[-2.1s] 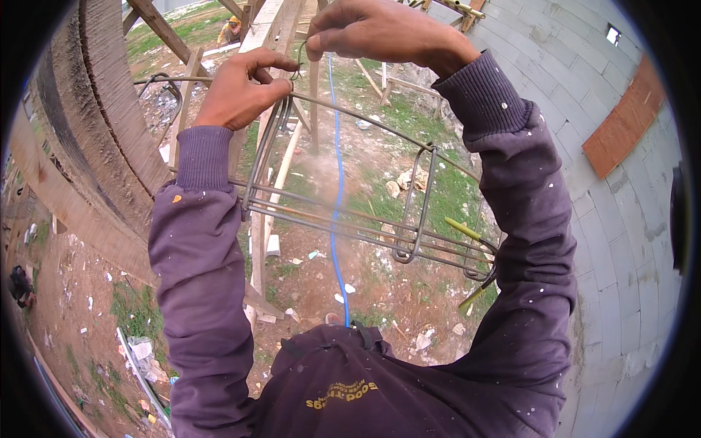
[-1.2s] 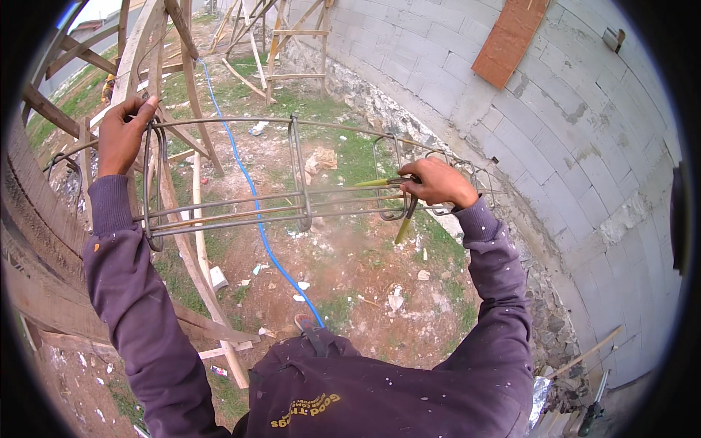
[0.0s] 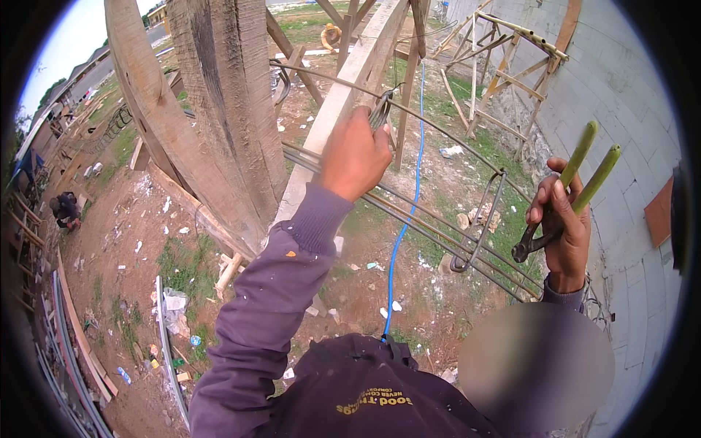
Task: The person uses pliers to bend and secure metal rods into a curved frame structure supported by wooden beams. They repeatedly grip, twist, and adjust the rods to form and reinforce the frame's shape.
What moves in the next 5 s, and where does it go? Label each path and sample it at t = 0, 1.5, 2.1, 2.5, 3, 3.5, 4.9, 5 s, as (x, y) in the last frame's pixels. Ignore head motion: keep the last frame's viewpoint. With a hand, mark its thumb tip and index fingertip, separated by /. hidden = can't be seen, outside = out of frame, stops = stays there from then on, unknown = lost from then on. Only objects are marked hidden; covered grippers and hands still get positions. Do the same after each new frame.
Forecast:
green-handled pliers: (556, 208) (430, 109) (434, 101) (444, 99) (445, 97) (452, 91) (450, 87) (473, 59)
thin tie wire: (388, 96) (403, 82) (403, 82) (404, 82) (404, 81) (404, 81) (394, 71) (397, 68)
left hand: (389, 135)/(368, 123) (426, 232)/(407, 209) (427, 207)/(409, 195) (417, 75)/(396, 67) (410, 72)/(398, 84) (389, 96)/(396, 83) (375, 85)/(392, 81) (378, 83)/(393, 79)
right hand: (560, 181)/(547, 168) (465, 123)/(467, 109) (459, 114)/(466, 100) (454, 112)/(463, 97) (432, 118)/(457, 101) (422, 115)/(461, 99) (436, 100)/(470, 95) (464, 62)/(485, 68)

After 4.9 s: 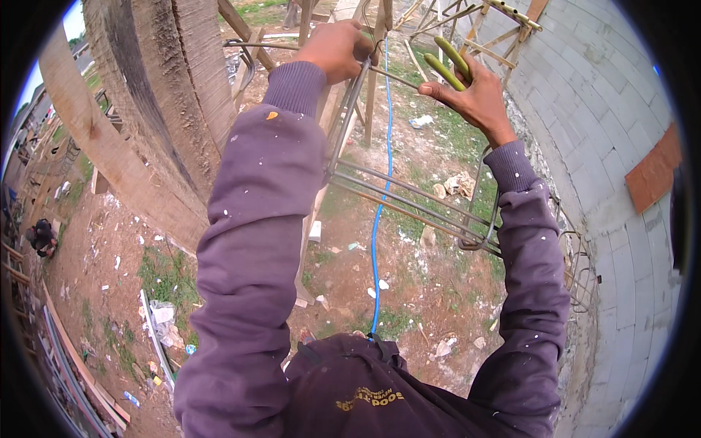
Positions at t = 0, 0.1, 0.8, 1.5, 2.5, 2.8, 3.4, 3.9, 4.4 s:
green-handled pliers: (455, 70) (486, 42) (440, 33) (436, 29) (422, 19) (431, 38) (401, 8) (421, 17) (410, 70)
left hand: (353, 63)/(372, 57) (356, 61)/(374, 55) (362, 64)/(373, 57) (365, 63)/(378, 53) (365, 55)/(368, 47) (362, 57)/(370, 57) (362, 60)/(371, 47) (362, 63)/(375, 45) (361, 53)/(370, 54)
right hand: (427, 79)/(461, 72) (460, 39)/(480, 44) (458, 10)/outside (463, 11)/outside outside outside outside outside (487, 9)/(453, 15)

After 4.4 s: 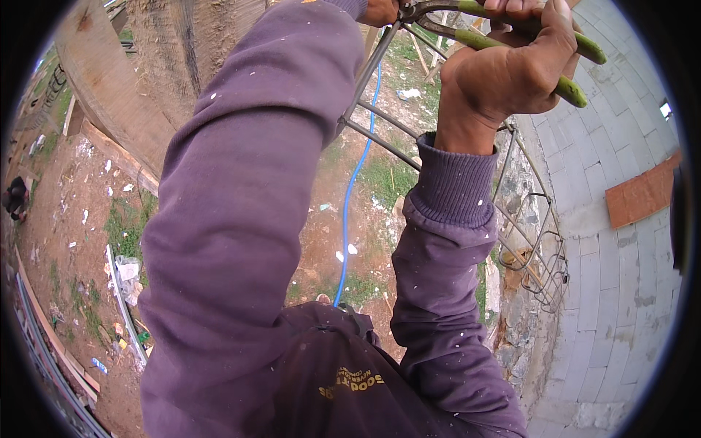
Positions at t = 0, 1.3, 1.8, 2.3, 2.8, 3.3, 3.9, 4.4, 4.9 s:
green-handled pliers: (482, 24) outside outside outside outside outside outside outside hidden
left hand: (385, 9)/(392, 13) (387, 20)/(393, 15) (386, 17)/(393, 13) (386, 17)/(392, 13) (387, 16)/(394, 13) (381, 13)/outside (419, 6)/outside outside outside

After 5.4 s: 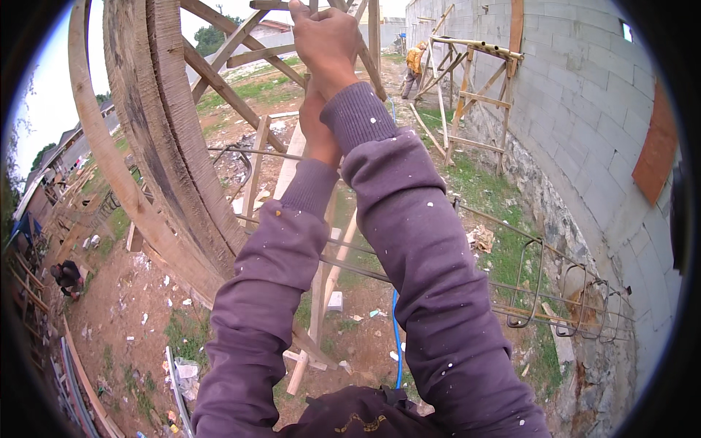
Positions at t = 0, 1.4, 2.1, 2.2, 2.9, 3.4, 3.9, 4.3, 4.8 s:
green-handled pliers: (323, 9) (336, 57) (382, 196) (389, 184) (405, 140) (402, 141) (412, 140) (391, 118) (405, 133)
left hand: (354, 95)/(331, 82) (365, 92)/(356, 93) (388, 190)/(361, 146) (395, 194)/(378, 147) (339, 180)/(343, 156) (336, 177)/(347, 147) (361, 143)/(359, 135) (322, 122)/(327, 126) (322, 121)/(328, 125)
right hand: (289, 7)/(305, 26) (299, 26)/(324, 42) (403, 170)/(394, 171) (440, 157)/(430, 158) (445, 123)/(463, 112) (438, 123)/(447, 101) (447, 128)/(457, 93) (434, 86)/(435, 57) (441, 85)/(454, 65)

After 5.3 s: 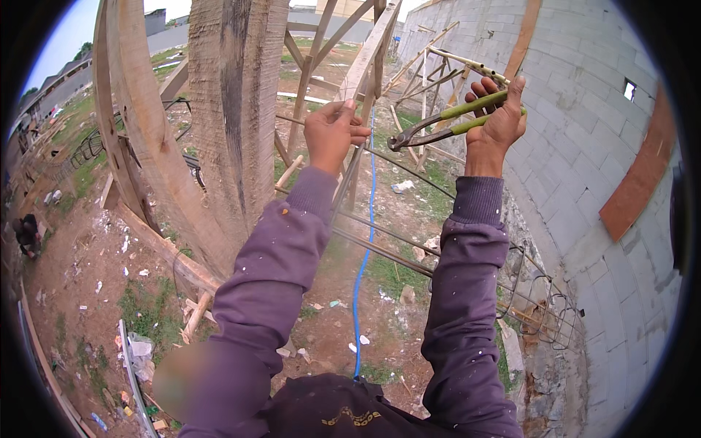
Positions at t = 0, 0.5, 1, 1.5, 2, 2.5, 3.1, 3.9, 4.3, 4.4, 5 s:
green-handled pliers: (451, 122) (420, 112) (421, 114) (420, 120) (428, 133) (427, 157) (433, 144) (350, 92) (465, 137) (483, 143) (498, 314)
thin tie wire: (353, 101) (350, 98) (351, 94) (351, 95) (350, 96) (351, 94) (348, 96) (327, 107) (369, 127) (359, 108) (379, 239)
left hand: (351, 101)/(356, 107) (352, 101)/(356, 109) (353, 100)/(356, 107) (353, 99)/(357, 105) (353, 98)/(356, 104) (353, 104)/(355, 108) (349, 106)/(353, 111) (328, 112)/(330, 122) (374, 129)/(363, 133) (374, 125)/(363, 133) (383, 254)/(389, 255)
right hand: (517, 78)/(510, 96) (470, 58)/(454, 65) (454, 89)/(459, 60) (493, 64)/(467, 76) (478, 111)/(487, 98) (501, 141)/(466, 135) (459, 100)/(455, 89) (302, 40)/(313, 58) (525, 88)/(512, 97) (550, 112)/(541, 99) (522, 318)/(546, 277)

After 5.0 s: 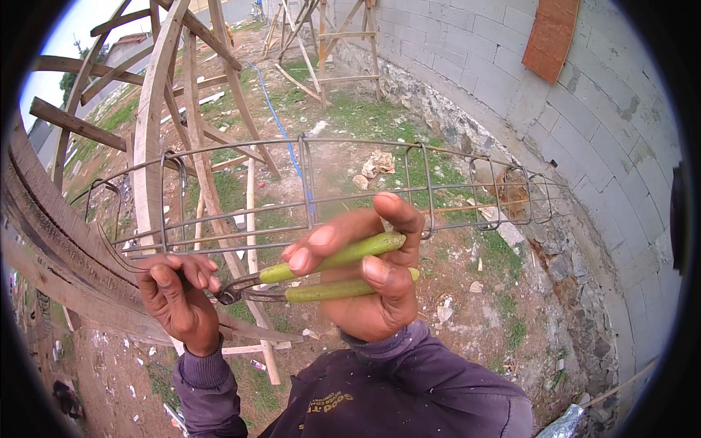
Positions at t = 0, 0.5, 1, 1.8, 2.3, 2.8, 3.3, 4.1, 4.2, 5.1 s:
green-handled pliers: (307, 280) (250, 394) outside outside (124, 406) (139, 374) (133, 379) (99, 334) (100, 334) (68, 329)
thin tie wire: (148, 261) hidden hidden hidden hidden hidden hidden hidden hidden (72, 335)
left hand: (158, 272)/(176, 264) (233, 422)/(242, 416) outside outside outside outside (105, 397)/(109, 402) (101, 342)/(99, 349) (100, 339)/(97, 346) (72, 339)/(76, 345)
right hand: (371, 263)/(384, 181) (270, 339)/(242, 321) (208, 431)/(194, 430) (137, 432)/(132, 428) (129, 408)/(132, 413) (143, 378)/(147, 373) (143, 386)/(147, 385) (109, 344)/(113, 336) (110, 342)/(112, 333) (74, 347)/(71, 338)

